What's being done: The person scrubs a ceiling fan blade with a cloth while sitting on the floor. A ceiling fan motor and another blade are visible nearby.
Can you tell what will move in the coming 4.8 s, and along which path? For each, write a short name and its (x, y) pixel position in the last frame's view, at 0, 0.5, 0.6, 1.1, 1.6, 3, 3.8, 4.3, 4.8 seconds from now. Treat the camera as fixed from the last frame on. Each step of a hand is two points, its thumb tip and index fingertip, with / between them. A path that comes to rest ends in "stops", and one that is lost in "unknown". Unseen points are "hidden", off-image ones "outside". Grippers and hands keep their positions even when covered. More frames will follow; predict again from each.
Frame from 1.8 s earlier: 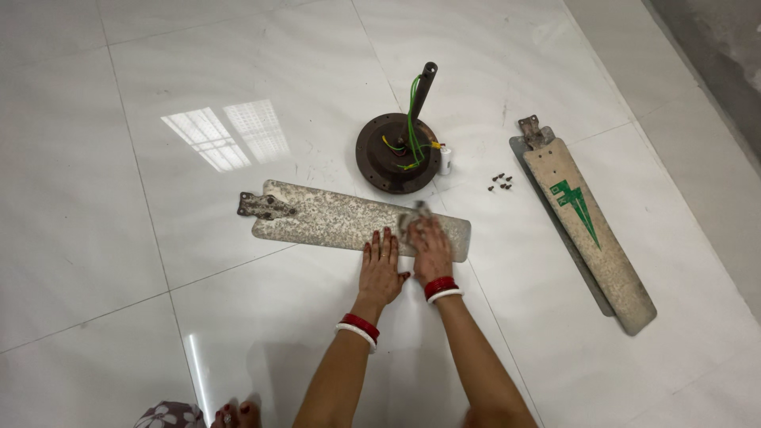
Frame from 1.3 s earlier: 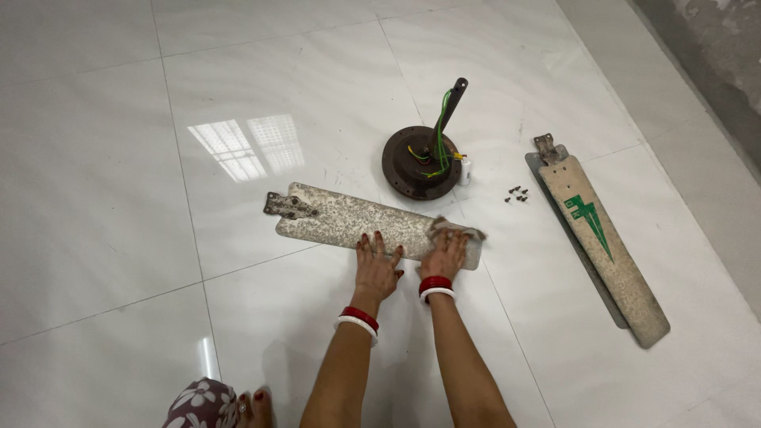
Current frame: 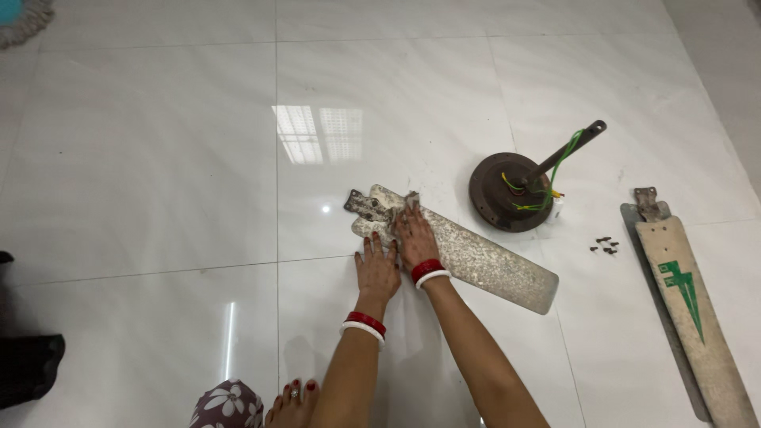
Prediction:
striped grey-brown cloth: (404, 212) (383, 185) (372, 193) (377, 189) (363, 212) (493, 256) (548, 264) (529, 257) (460, 236)
left hand: (395, 265)/(392, 240) (390, 263)/(389, 243) (391, 264)/(389, 243) (390, 263)/(390, 244) (391, 266)/(387, 247) (476, 299)/(470, 268) (501, 309)/(496, 278) (479, 299)/(477, 271) (445, 293)/(444, 265)
right hand: (402, 234)/(396, 212) (396, 213)/(380, 188) (393, 212)/(370, 190) (389, 215)/(369, 193) (387, 248)/(368, 230) (498, 293)/(491, 266) (526, 291)/(535, 273) (502, 278)/(519, 261) (452, 270)/(454, 247)

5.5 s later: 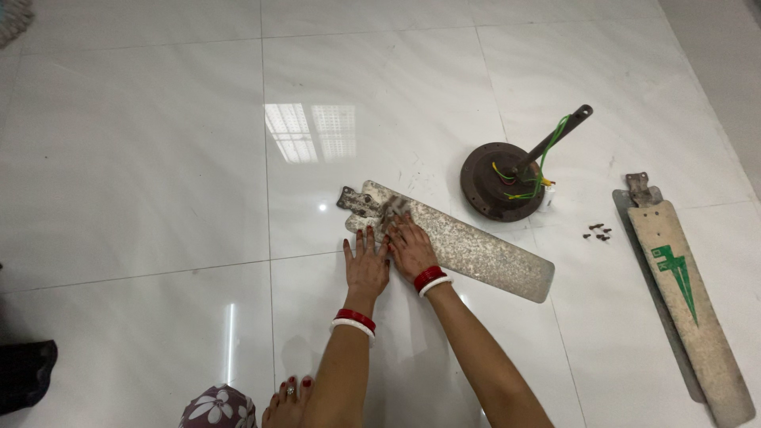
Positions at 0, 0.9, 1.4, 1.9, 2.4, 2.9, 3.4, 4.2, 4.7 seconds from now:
striped grey-brown cloth: (394, 213) (436, 219) (501, 234) (514, 247) (540, 252) (540, 259) (525, 251) (479, 236) (440, 239)
speckled metal fan blade: (448, 243) (450, 242) (445, 236) (443, 232) (448, 229) (455, 228) (449, 228) (448, 233) (450, 236)
left hand: (387, 260)/(385, 235) (414, 249)/(410, 223) (462, 255)/(455, 224) (496, 270)/(496, 239) (513, 277)/(521, 247) (535, 296)/(546, 263) (527, 272)/(535, 248) (482, 253)/(487, 230) (438, 252)/(446, 233)
right hand: (392, 242)/(391, 223) (438, 254)/(430, 228) (488, 266)/(493, 239) (502, 285)/(507, 257) (524, 286)/(542, 255) (546, 284)/(572, 256) (545, 281)/(554, 259) (498, 265)/(495, 251) (469, 266)/(462, 245)

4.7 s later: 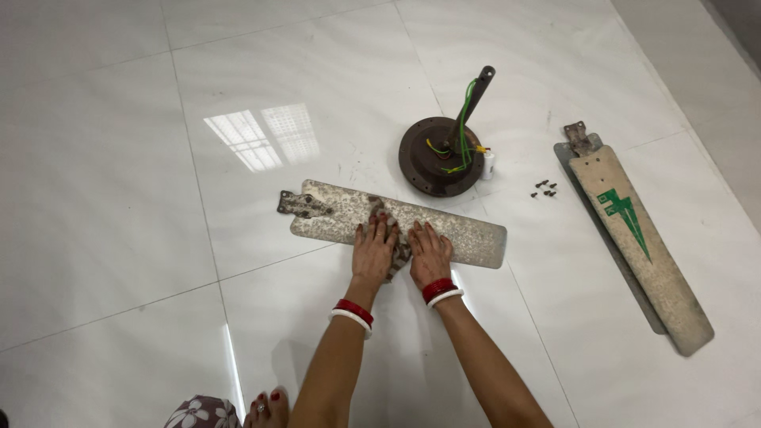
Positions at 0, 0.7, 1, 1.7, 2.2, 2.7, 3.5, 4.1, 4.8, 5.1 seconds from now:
striped grey-brown cloth: (388, 229) (330, 208) (328, 207) (315, 215) (356, 206) (404, 210) (418, 216) (434, 220) (483, 224) (498, 219)
speckled metal fan blade: (397, 225) (395, 229) (397, 226) (415, 232) (424, 231) (437, 225) (426, 225) (432, 231) (434, 224) (424, 222)
left hand: (388, 243)/(393, 223) (344, 240)/(345, 215) (339, 238)/(338, 222) (326, 242)/(328, 225) (357, 241)/(365, 227) (399, 246)/(409, 236) (414, 240)/(419, 209) (426, 253)/(431, 231) (483, 249)/(485, 238) (488, 240)/(491, 233)
right hand: (421, 251)/(410, 231) (357, 258)/(353, 230) (343, 262)/(342, 237) (341, 253)/(337, 226) (376, 249)/(376, 216) (420, 244)/(427, 220) (429, 245)/(439, 217) (452, 246)/(442, 230) (504, 257)/(501, 240) (518, 248)/(512, 230)

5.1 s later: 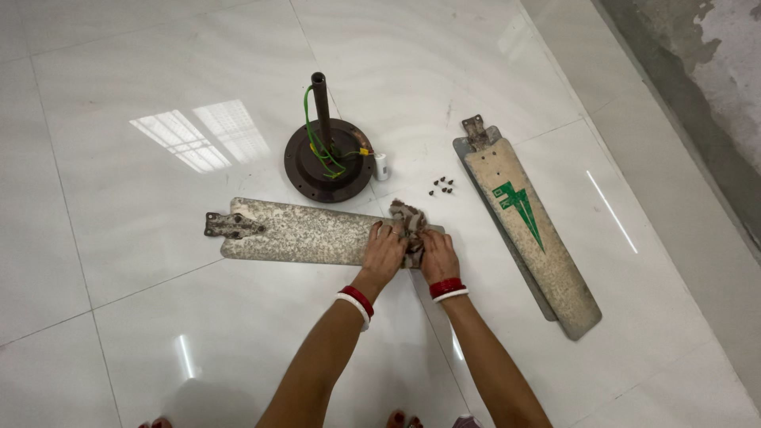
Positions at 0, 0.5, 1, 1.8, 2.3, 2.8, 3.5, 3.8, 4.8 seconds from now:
striped grey-brown cloth: (408, 228) (413, 235) (420, 231) (386, 261) (373, 257) (348, 242) (298, 219) (257, 205) (235, 220)
left hand: (397, 251)/(401, 242) (409, 245)/(415, 235) (406, 246)/(412, 238) (372, 274)/(376, 264) (360, 270)/(363, 260) (335, 256)/(338, 249) (295, 244)/(298, 238) (254, 222)/(256, 218) (248, 248)/(248, 226)
right hand: (428, 257)/(421, 239) (437, 248)/(429, 233) (443, 251)/(433, 232) (413, 275)/(397, 256) (399, 271)/(387, 252) (368, 260)/(358, 239) (306, 240)/(299, 217) (273, 226)/(260, 208) (271, 252)/(260, 240)

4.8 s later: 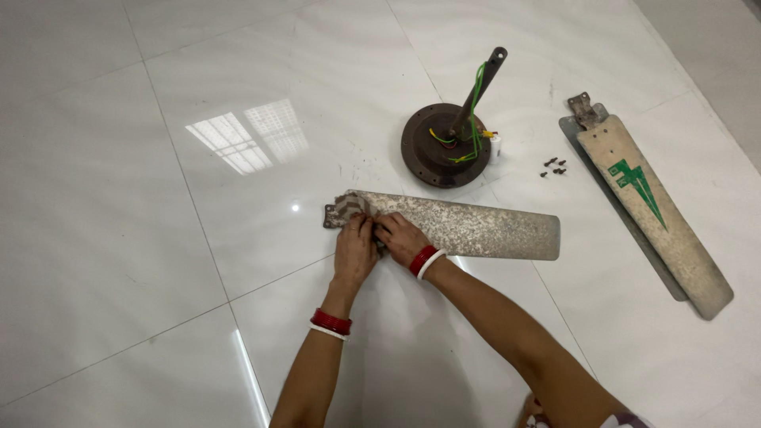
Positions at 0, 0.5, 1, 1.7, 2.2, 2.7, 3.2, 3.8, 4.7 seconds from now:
striped grey-brown cloth: (354, 213) (386, 214) (489, 213) (537, 219) (569, 227) (569, 230) (525, 226) (477, 221) (393, 210)
speckled metal fan blade: (447, 228) (479, 231) (484, 227) (475, 222) (475, 223) (482, 221) (484, 222) (486, 225) (491, 237)
left hand: (369, 238)/(368, 218) (396, 244)/(391, 221) (464, 245)/(466, 223) (514, 245)/(527, 222) (541, 244)/(554, 228) (533, 252)/(542, 234) (509, 251)/(510, 225) (475, 263)/(479, 238) (394, 253)/(387, 222)
right hand: (388, 242)/(377, 231) (401, 249)/(393, 241) (497, 240)/(485, 216) (542, 248)/(540, 229) (559, 249)/(564, 233) (563, 251)/(575, 221) (531, 247)/(529, 219) (490, 247)/(480, 221) (395, 234)/(387, 214)

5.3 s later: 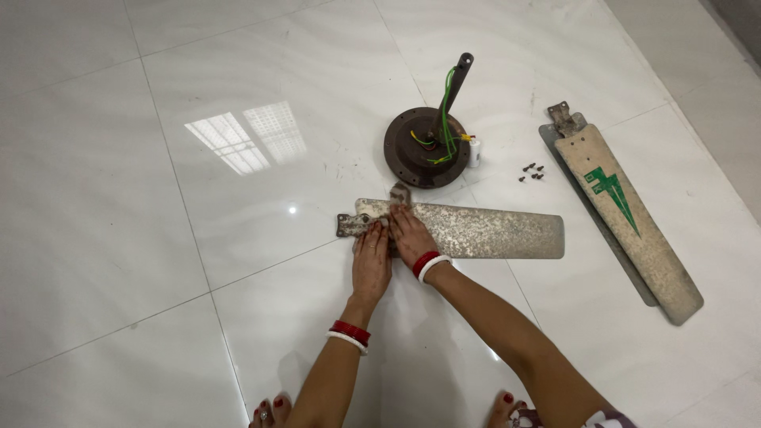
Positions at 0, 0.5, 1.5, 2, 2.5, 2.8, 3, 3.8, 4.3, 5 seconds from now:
striped grey-brown cloth: (397, 208) (422, 218) (496, 220) (528, 223) (533, 214) (504, 217) (521, 216) (415, 232) (371, 218) (359, 210)
speckled metal fan blade: (455, 231) (453, 228) (453, 222) (448, 223) (448, 219) (452, 220) (458, 221) (455, 233) (432, 229) (423, 229)
left hand: (384, 249)/(383, 225) (416, 256)/(421, 230) (482, 258)/(484, 237) (495, 258)/(494, 236) (500, 258)/(495, 231) (490, 258)/(483, 231) (479, 258)/(470, 229) (412, 268)/(397, 240) (378, 266)/(362, 243) (364, 262)/(344, 238)
right hand: (401, 233)/(391, 211) (429, 245)/(426, 225) (502, 245)/(491, 224) (536, 244)/(529, 216) (536, 232)/(542, 205) (522, 237)/(506, 213) (529, 235)/(524, 207) (428, 247)/(420, 227) (389, 240)/(366, 211) (372, 227)/(355, 198)

